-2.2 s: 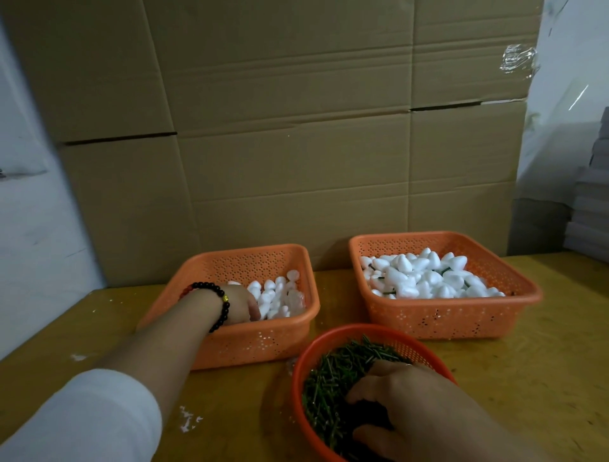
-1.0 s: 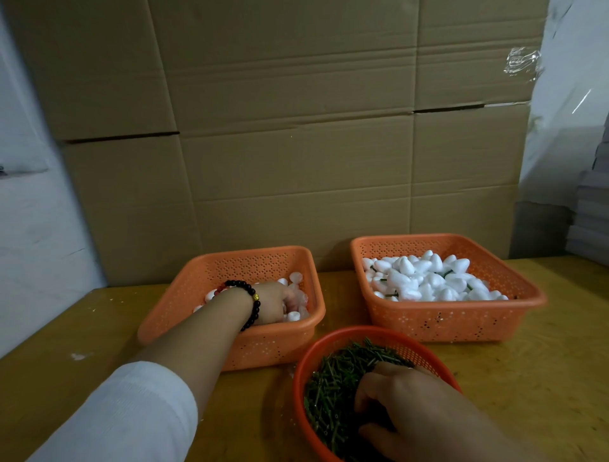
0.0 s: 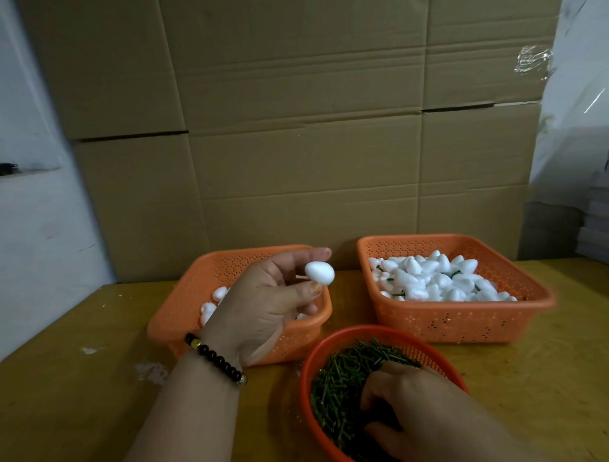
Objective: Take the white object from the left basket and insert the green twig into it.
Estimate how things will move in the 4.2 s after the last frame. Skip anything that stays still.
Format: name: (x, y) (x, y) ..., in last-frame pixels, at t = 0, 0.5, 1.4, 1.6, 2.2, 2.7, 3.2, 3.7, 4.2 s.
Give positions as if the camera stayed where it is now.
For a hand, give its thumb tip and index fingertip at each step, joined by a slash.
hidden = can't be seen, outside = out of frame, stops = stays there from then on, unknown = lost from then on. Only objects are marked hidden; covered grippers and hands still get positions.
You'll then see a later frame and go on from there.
white foam bud: (320, 272) (327, 275) (344, 278) (344, 276) (364, 270) (344, 263) (341, 272) (339, 285) (347, 294)
left hand: (324, 292)/(332, 259) (342, 300)/(343, 267) (355, 300)/(361, 267) (353, 299)/(354, 266) (359, 275)/(376, 255) (343, 249)/(369, 262) (343, 263)/(359, 267) (350, 290)/(342, 274) (360, 304)/(357, 284)
right hand: (356, 423)/(350, 392) (354, 422)/(349, 390) (354, 419)/(348, 391) (354, 419)/(348, 392) (355, 420)/(349, 390) (354, 418)/(349, 390) (364, 391)/(353, 381) (378, 348)/(373, 351) (404, 318)/(390, 293)

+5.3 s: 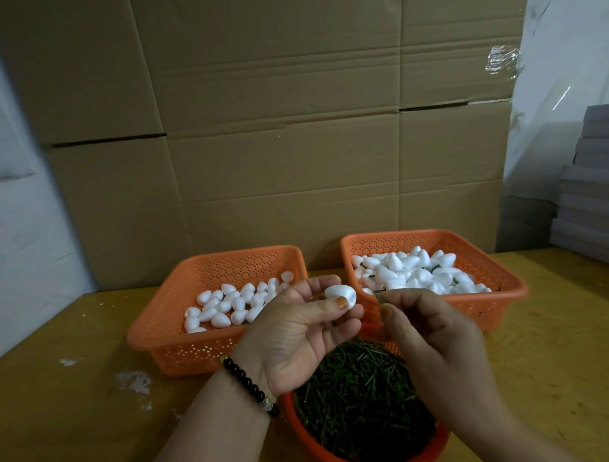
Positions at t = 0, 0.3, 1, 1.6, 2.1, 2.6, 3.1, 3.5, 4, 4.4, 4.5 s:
white foam bud: (341, 296) (341, 297) (352, 308) (354, 309) (355, 309) (352, 306) (352, 307) (343, 296) (320, 280) (326, 287) (328, 290)
short green twig: (372, 294) (368, 305) (370, 314) (373, 315) (373, 314) (371, 312) (372, 313) (359, 297) (323, 263) (324, 267) (326, 271)
left hand: (351, 308)/(350, 279) (350, 312)/(348, 285) (365, 330)/(358, 298) (367, 331)/(360, 300) (368, 330)/(360, 299) (366, 324)/(358, 295) (366, 325)/(358, 296) (351, 302)/(351, 285) (310, 259)/(339, 287) (327, 275)/(339, 281) (338, 289)/(340, 283)
right hand: (380, 309)/(376, 301) (379, 316)/(373, 295) (375, 320)/(377, 315) (373, 317)/(374, 317) (373, 317)/(374, 317) (369, 323)/(375, 304) (370, 320)/(373, 315) (374, 323)/(374, 302) (362, 336)/(365, 323) (359, 366)/(365, 359) (358, 374)/(364, 362)

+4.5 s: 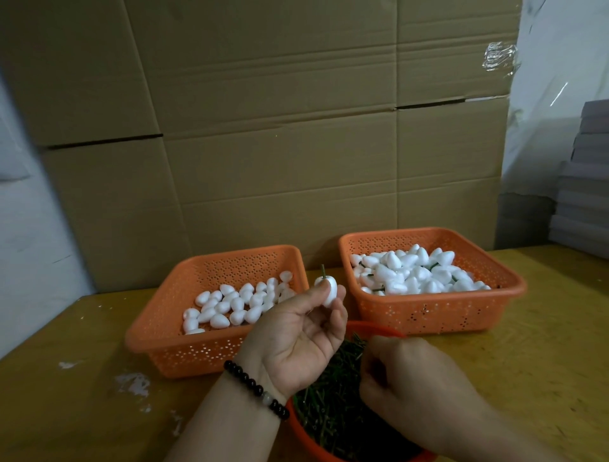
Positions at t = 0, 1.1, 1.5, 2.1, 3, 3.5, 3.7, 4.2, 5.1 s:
white foam bud: hidden hidden hidden hidden (293, 271) (324, 284) (334, 290) (339, 275) (330, 276)
left hand: (336, 288)/(338, 283) (417, 281)/(402, 267) (309, 256)/(310, 269) (289, 315)/(287, 313) (303, 288)/(295, 265) (339, 308)/(341, 272) (347, 316)/(355, 278) (344, 275)/(353, 253) (331, 279)/(347, 273)
right hand: (357, 373)/(363, 362) (338, 404)/(326, 376) (346, 422)/(338, 384) (347, 421)/(330, 407) (350, 394)/(330, 390) (351, 397)/(329, 391) (350, 396)/(328, 392) (351, 398)/(330, 391) (351, 393)/(329, 389)

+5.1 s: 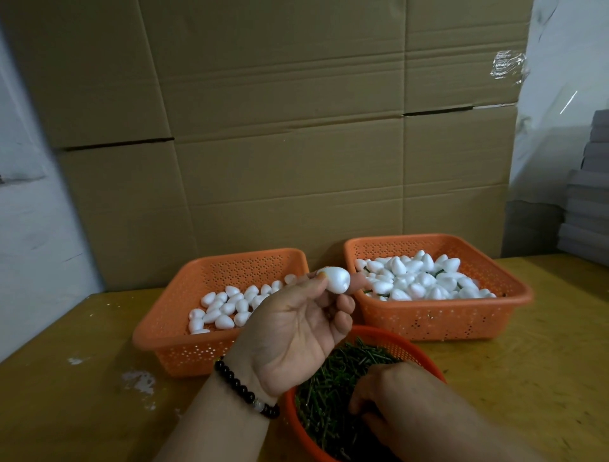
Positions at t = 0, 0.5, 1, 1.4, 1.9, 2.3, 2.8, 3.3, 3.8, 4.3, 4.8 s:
white foam bud: (334, 279) (327, 276) (329, 277) (333, 280) (343, 294) (344, 294) (349, 295) (357, 302) stops
short green twig: hidden hidden hidden hidden hidden hidden (376, 295) (379, 303) stops
left hand: (335, 282)/(351, 277) (332, 282)/(343, 264) (337, 287)/(347, 268) (343, 293)/(351, 277) (355, 318)/(353, 283) (354, 308)/(355, 282) (354, 305)/(356, 281) (362, 314)/(365, 290) stops
right hand: (353, 396)/(331, 392) (354, 393)/(332, 390) (352, 393)/(330, 389) (343, 400)/(335, 385) (350, 361)/(360, 365) (374, 344)/(363, 338) (391, 305)/(387, 295) (384, 310)/(382, 306) (382, 312)/(378, 312) stops

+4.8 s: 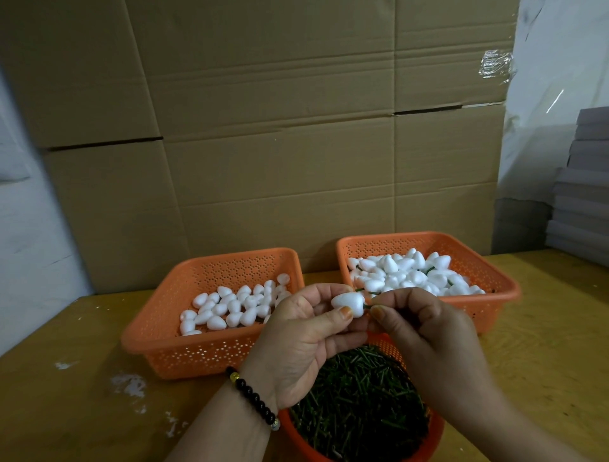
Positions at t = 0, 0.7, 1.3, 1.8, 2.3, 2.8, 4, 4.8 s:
white foam bud: (348, 304) (346, 303) (350, 305) (348, 305) (335, 289) (323, 281) (357, 310) hidden
short green twig: (369, 306) (367, 305) (369, 306) (369, 306) (355, 285) (330, 263) (380, 313) hidden
left hand: (355, 315)/(359, 292) (351, 313)/(354, 292) (355, 315)/(358, 293) (355, 314)/(358, 292) (337, 291)/(346, 283) (323, 276)/(344, 280) (364, 317)/(359, 299) (309, 257)/(313, 249)
right hand: (370, 311)/(368, 315) (368, 316)/(367, 308) (371, 314)/(367, 315) (370, 314)/(367, 315) (367, 330)/(367, 286) (359, 343)/(352, 315) (335, 417)/(336, 390) (337, 419)/(324, 387)

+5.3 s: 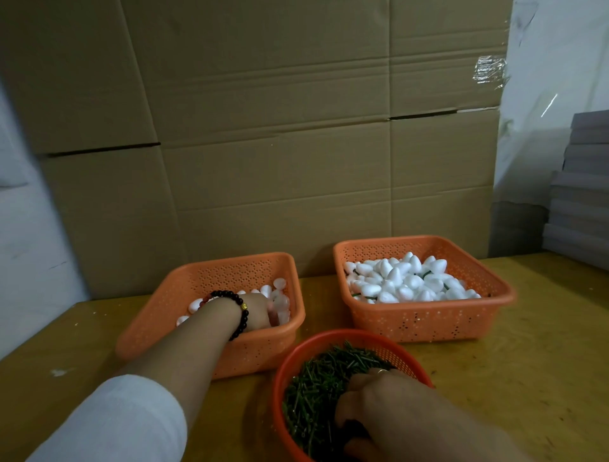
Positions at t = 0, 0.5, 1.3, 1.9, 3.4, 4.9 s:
white foam bud: hidden hidden (275, 281) (321, 302) (325, 304) (312, 293)
left hand: (275, 335)/(272, 309) (276, 314)/(273, 303) (277, 286)/(279, 274) (325, 314)/(334, 287) (344, 320)/(346, 275) (309, 280)/(327, 290)

